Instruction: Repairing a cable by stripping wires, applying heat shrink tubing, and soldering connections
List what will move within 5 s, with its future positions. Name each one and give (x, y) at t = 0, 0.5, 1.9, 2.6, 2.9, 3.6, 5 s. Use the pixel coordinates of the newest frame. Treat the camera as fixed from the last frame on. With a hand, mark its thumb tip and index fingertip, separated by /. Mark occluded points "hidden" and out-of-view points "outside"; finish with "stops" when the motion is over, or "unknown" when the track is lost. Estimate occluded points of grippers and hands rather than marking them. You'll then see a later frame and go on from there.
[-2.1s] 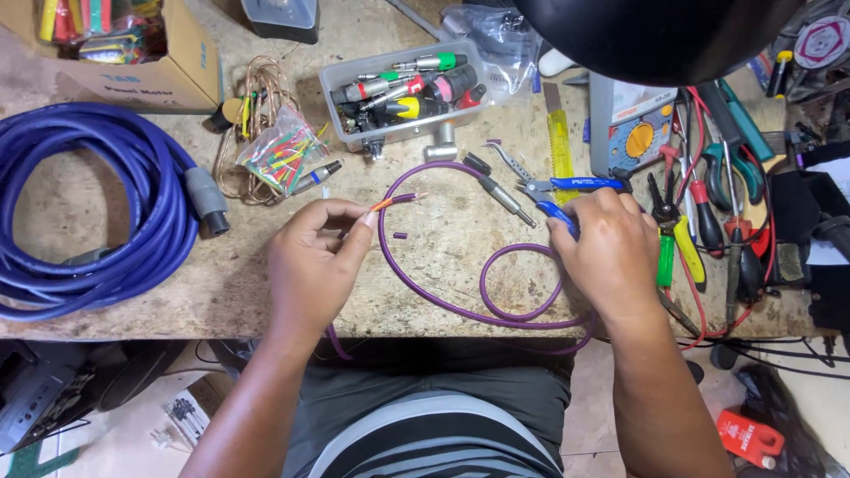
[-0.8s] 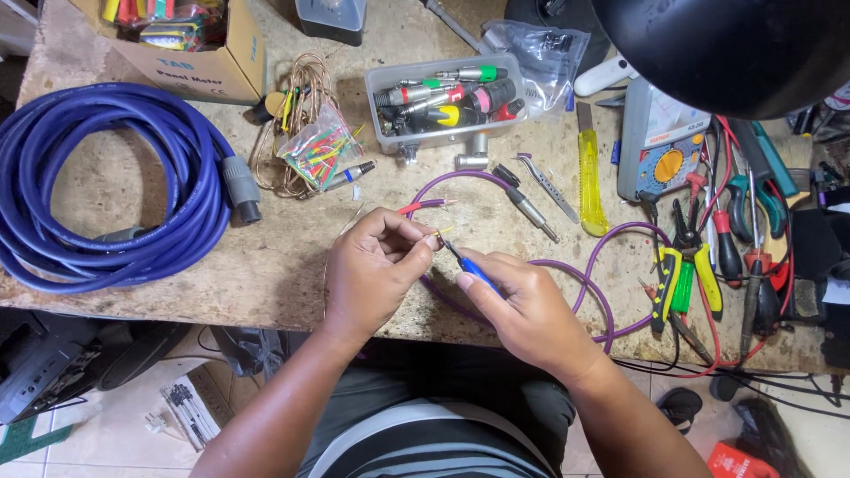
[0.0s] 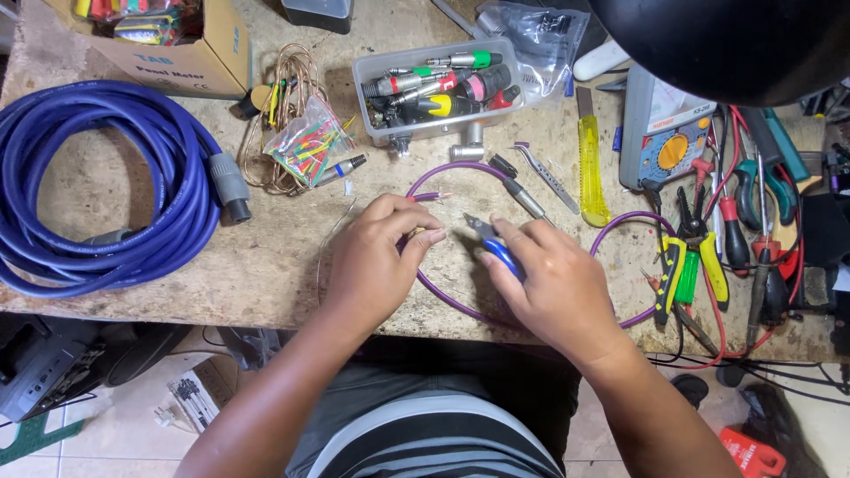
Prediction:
purple cable with red sleeve: (444, 299) (444, 299) (431, 287) stops
blue-handled flush cutters: (497, 247) (561, 220) stops
short yellow heat shrink piece: (422, 230) hidden (461, 190) (450, 190) hidden hidden hidden
left hand: (437, 232)/(439, 228) (451, 243)/(443, 243) (430, 180)/(431, 173) (432, 186)/(433, 178) stops
right hand: (489, 262)/(496, 227) (459, 247)/(456, 240) (462, 193)/(474, 179) (447, 195)/(454, 177) (446, 189)/(442, 192) (441, 191)/(446, 189) (479, 205)/(488, 201)

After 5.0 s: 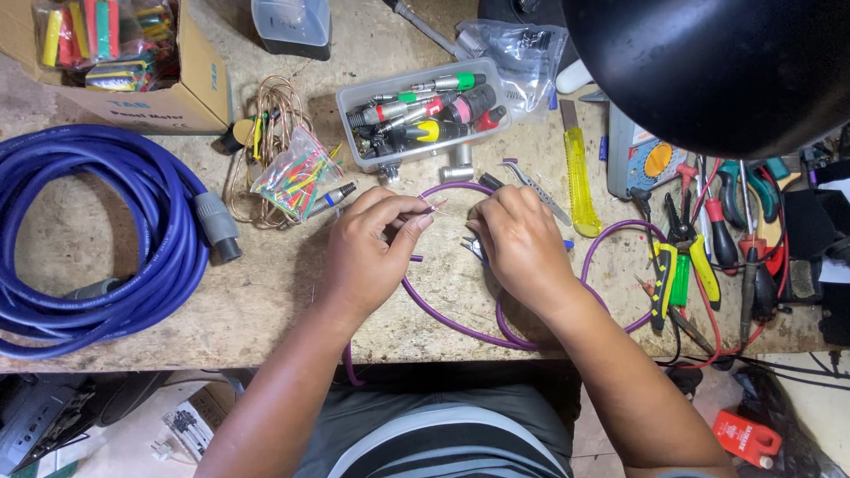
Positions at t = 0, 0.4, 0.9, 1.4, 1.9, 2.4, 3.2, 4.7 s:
short yellow heat shrink piece: hidden hidden hidden (469, 210) (441, 199) (438, 202) (430, 208) (433, 220)
left hand: (427, 216)/(426, 208) (423, 214)/(422, 205) (428, 228)/(428, 218) (420, 218)/(416, 210) (414, 213)/(410, 207) (412, 211)/(408, 205) (415, 215)/(411, 209) (420, 223)/(417, 215)
right hand: (472, 224)/(481, 219) (469, 227)/(467, 228) (504, 212)/(486, 200) (481, 207)/(471, 194) (452, 195)/(442, 193) (449, 197)/(438, 192) (442, 205)/(432, 200) (428, 224)/(432, 212)

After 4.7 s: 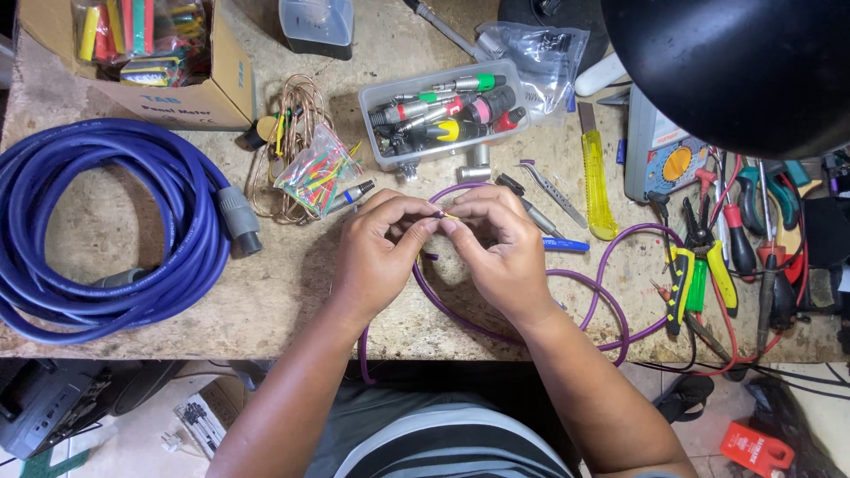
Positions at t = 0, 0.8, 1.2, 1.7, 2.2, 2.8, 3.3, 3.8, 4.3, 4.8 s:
purple cable with red sleeve: (442, 308) (442, 311) (443, 310) (442, 310) (441, 310) (443, 312) (423, 275) stops
blue-handled flush cutters: (558, 244) (558, 244) (558, 244) (558, 244) (558, 244) (558, 244) (558, 244) (558, 244) (532, 246) (499, 283)
short yellow heat shrink piece: (452, 218) (453, 217) (450, 216) (447, 214) (446, 214) (471, 216) (477, 317) (478, 322) (468, 292) (458, 265)
left hand: (438, 221)/(435, 213) (435, 218)/(435, 209) (434, 220)/(436, 210) (432, 217)/(433, 209) (435, 219)/(436, 211) (432, 216)/(431, 207) (475, 327)/(475, 310) (471, 327)/(479, 319) (443, 283)/(447, 283) (453, 271)/(458, 264)
right hand: (446, 221)/(451, 210) (446, 221)/(457, 206) (446, 217)/(450, 216) (450, 220)/(458, 205) (455, 216)/(456, 214) (477, 217)/(477, 213) (481, 319)/(483, 325) (482, 324)/(480, 329) (531, 273)/(551, 267) (500, 314)/(519, 308)

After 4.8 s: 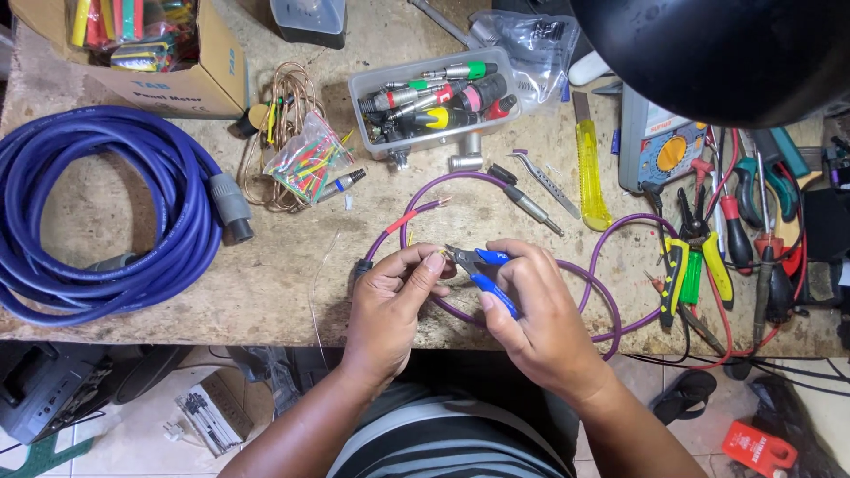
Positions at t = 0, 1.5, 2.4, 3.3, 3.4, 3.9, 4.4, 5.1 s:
purple cable with red sleeve: (445, 307) (445, 307) (433, 296) (426, 292) stops
blue-handled flush cutters: (483, 270) (551, 230) stops
short yellow heat shrink piece: (444, 252) (470, 277) hidden (450, 197) (449, 197) (449, 201) stops
left hand: (438, 258)/(444, 251) (461, 279)/(464, 273) (415, 194)/(419, 188) (418, 196)/(422, 192) stops
right hand: (482, 300)/(503, 295) (476, 278)/(469, 271) (462, 194)/(476, 186) (459, 195)/(473, 190) stops

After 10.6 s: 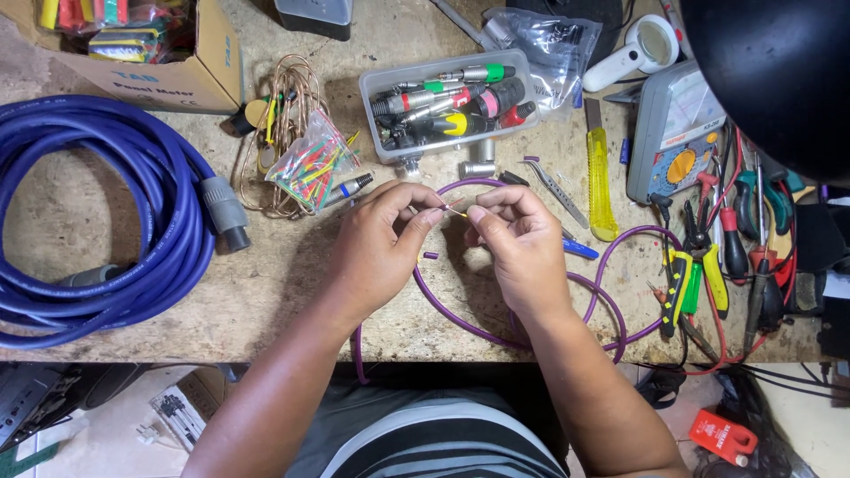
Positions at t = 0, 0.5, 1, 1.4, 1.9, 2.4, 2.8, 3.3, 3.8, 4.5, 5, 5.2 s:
purple cable with red sleeve: (440, 309) (439, 308) (442, 308) (440, 308) (439, 308) (442, 308) (443, 310) (442, 320) (442, 320) (442, 320) (488, 333) (469, 324)
left hand: (439, 209)/(440, 206) (440, 212)/(442, 207) (440, 213)/(442, 206) (441, 213)/(443, 208) (443, 220)/(447, 211) (435, 230)/(434, 216) (432, 236)/(434, 229) (412, 232)/(399, 218) (330, 374)/(321, 364) (286, 411)/(293, 392) (487, 276)/(491, 246) (466, 257)/(460, 242)
right hand: (475, 210)/(483, 200) (471, 210)/(478, 199) (471, 217)/(478, 191) (465, 216)/(464, 204) (456, 224)/(465, 208) (451, 226)/(466, 215) (455, 217)/(461, 227) (516, 268)/(521, 253) (519, 319)/(526, 304) (784, 320)/(781, 299) outside outside

